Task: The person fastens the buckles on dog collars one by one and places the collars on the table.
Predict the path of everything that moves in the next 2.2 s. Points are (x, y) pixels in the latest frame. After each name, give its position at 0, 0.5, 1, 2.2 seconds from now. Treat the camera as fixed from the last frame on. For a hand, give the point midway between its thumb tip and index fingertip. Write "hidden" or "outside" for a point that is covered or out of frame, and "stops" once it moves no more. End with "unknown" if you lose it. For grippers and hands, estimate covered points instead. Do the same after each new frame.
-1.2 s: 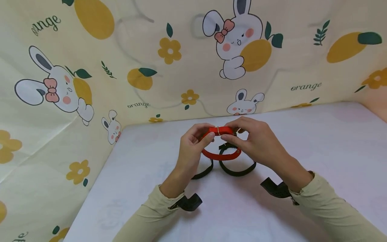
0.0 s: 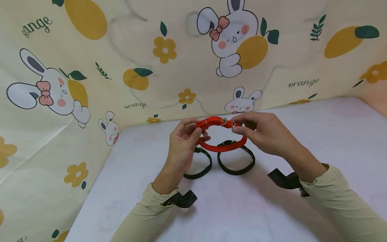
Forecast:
red dog collar: (221, 134) (216, 131) (218, 128) (209, 127)
left hand: (206, 123) (197, 118) (204, 121) (200, 128)
right hand: (236, 129) (233, 128) (237, 125) (225, 126)

